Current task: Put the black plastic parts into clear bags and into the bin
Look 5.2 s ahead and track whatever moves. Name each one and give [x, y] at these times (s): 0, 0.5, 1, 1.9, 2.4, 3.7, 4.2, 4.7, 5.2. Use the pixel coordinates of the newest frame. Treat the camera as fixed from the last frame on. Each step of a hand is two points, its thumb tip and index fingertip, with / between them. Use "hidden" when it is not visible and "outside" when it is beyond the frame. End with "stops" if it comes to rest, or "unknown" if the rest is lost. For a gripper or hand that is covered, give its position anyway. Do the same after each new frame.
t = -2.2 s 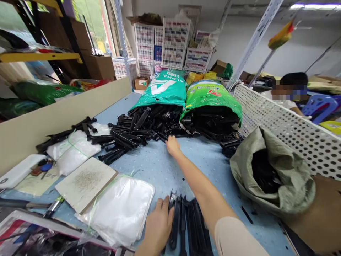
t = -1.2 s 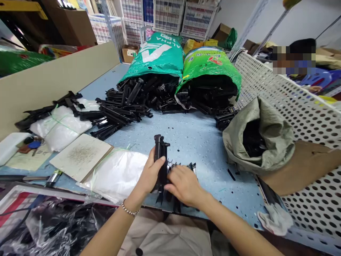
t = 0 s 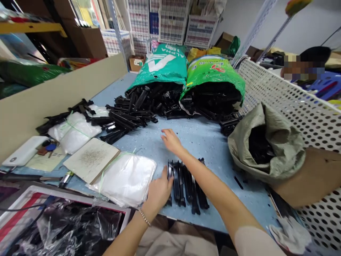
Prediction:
pair of black plastic parts: hidden [158, 124] [173, 183] [157, 187] [161, 185] [150, 174] [135, 197] [133, 198] [145, 191]
clear plastic bag: hidden hidden hidden hidden [132, 176] [128, 180] [130, 187] [127, 189] [119, 185]
right hand: [164, 136]/[162, 131] [160, 127]/[161, 133] [183, 163]/[180, 163] [160, 213]/[158, 195] [160, 206]/[158, 198] [155, 186]/[146, 190] [144, 194]/[138, 203] [147, 194]/[138, 210] [153, 201]/[145, 200]

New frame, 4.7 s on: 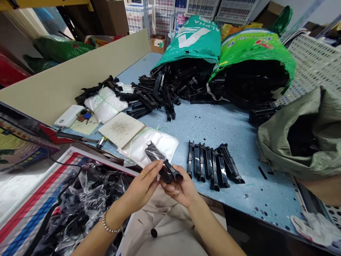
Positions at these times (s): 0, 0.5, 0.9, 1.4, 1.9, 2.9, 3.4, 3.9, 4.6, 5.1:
pair of black plastic parts: [194, 161] [194, 161] [194, 161] [194, 161] [188, 161] [184, 152] [175, 139] [167, 166] [153, 167] [102, 199]
pair of black plastic parts: [163, 164] [172, 161] [175, 160] [139, 174] hidden hidden hidden hidden hidden hidden
clear plastic bag: [157, 156] [148, 152] [155, 153] [137, 169] hidden hidden hidden hidden hidden hidden
clear plastic bag: hidden hidden hidden hidden hidden [158, 149] [159, 155] [155, 149] [152, 161] [104, 196]
left hand: [155, 180]/[162, 163] [137, 160]/[144, 146] [156, 166]/[156, 144] [138, 200]/[148, 184] unknown
right hand: [174, 163]/[166, 174] [179, 170]/[171, 167] [181, 168]/[177, 167] [171, 192]/[164, 174] [193, 168]/[194, 162] [186, 158]/[182, 155] [176, 146]/[175, 147] [177, 171]/[173, 177] [163, 182]/[159, 173] [205, 169]/[207, 161]

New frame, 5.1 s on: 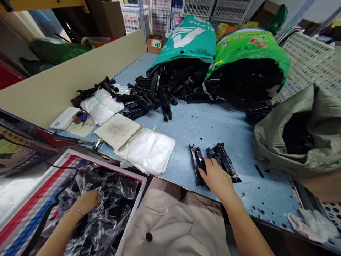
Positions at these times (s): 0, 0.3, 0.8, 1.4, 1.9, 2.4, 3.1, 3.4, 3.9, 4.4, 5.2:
pair of black plastic parts: [198, 164] [190, 161] [169, 147] [168, 146] [167, 147] [175, 149] [173, 165] [172, 167] [152, 171] [84, 216] hidden
pair of black plastic parts: [213, 158] [213, 158] [213, 158] [213, 158] [213, 158] [213, 158] [213, 158] [213, 158] [213, 158] [214, 168] [180, 155]
clear plastic bag: hidden [151, 148] [153, 154] [153, 155] [153, 155] [153, 152] [146, 148] [146, 148] [147, 163] [86, 211] hidden
left hand: [105, 198]/[102, 202] [171, 157]/[167, 154] [163, 153]/[157, 154] [158, 152]/[151, 152] [156, 155]/[149, 153] [150, 155]/[155, 152] [149, 162]/[151, 139] [149, 162]/[150, 137] [151, 194]/[161, 176] [88, 212]/[86, 217] [156, 157]/[156, 161]
right hand: [202, 169]/[204, 161] [195, 166]/[195, 159] [170, 153]/[167, 154] [169, 153]/[166, 153] [169, 153]/[166, 153] [178, 155]/[175, 154] [177, 169]/[173, 173] [177, 172]/[168, 176] [162, 187]/[156, 174] [218, 177]/[219, 169] [184, 163]/[180, 158]

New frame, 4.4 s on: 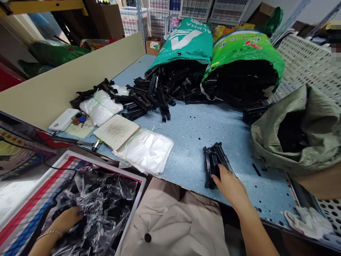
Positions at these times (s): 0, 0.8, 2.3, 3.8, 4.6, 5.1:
pair of black plastic parts: [211, 167] [178, 155] [168, 140] [169, 139] [168, 165] [122, 188]
clear plastic bag: hidden [152, 148] [152, 154] [149, 151] [149, 148] [123, 183]
left hand: [87, 213]/[85, 217] [155, 157]/[155, 160] [155, 159]/[155, 152] [137, 155]/[145, 153] [145, 164]/[157, 145] [124, 214]/[132, 202]
right hand: [216, 176]/[217, 168] [181, 162]/[178, 158] [168, 147]/[168, 148] [169, 147]/[169, 145] [168, 167]/[165, 171] [175, 177]/[170, 166]

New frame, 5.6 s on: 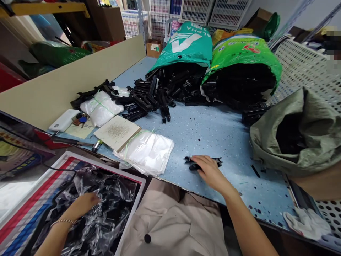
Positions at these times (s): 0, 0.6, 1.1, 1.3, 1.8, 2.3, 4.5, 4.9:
pair of black plastic parts: [202, 163] [193, 165] [196, 167] [198, 167] [161, 143] [164, 142] hidden hidden
pair of black plastic parts: hidden hidden hidden hidden hidden hidden [183, 118] [201, 139]
pair of black plastic parts: hidden hidden hidden hidden hidden hidden [186, 112] [201, 130]
clear plastic bag: hidden [153, 150] [153, 150] [154, 150] [150, 157] [150, 153] hidden hidden
left hand: [104, 199]/[95, 207] [159, 156]/[154, 159] [159, 155]/[158, 154] [157, 151]/[158, 153] [157, 151]/[155, 156] [148, 146]/[144, 150] [149, 178]/[152, 176] [200, 134]/[198, 137]
right hand: [202, 170]/[189, 160] [201, 168]/[190, 159] [200, 172]/[200, 161] [203, 168]/[203, 167] [163, 147]/[160, 151] [166, 147]/[163, 151] [184, 126]/[185, 118] [212, 157]/[202, 152]

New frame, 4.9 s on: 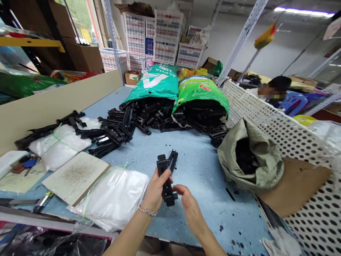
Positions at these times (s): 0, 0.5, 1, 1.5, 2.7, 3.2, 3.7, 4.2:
pair of black plastic parts: [166, 181] [167, 197] [179, 212] [184, 215] stops
pair of black plastic parts: [172, 162] [172, 162] [168, 167] [169, 200] [172, 206] stops
pair of black plastic parts: hidden hidden hidden hidden [115, 136] [159, 179] [162, 198] [166, 213]
left hand: [169, 170]/[170, 171] [170, 178]/[170, 183] [178, 193]/[176, 183] [171, 179]/[171, 179] [125, 137]/[124, 135] [165, 184]/[157, 165] [164, 185]/[158, 190] [136, 136]/[137, 137]
right hand: [184, 193]/[176, 187] [172, 210]/[173, 216] [175, 168]/[168, 159] [172, 172]/[174, 172] [176, 184]/[173, 182] [173, 169]/[169, 181] [171, 189]/[170, 184] [175, 182]/[172, 177]

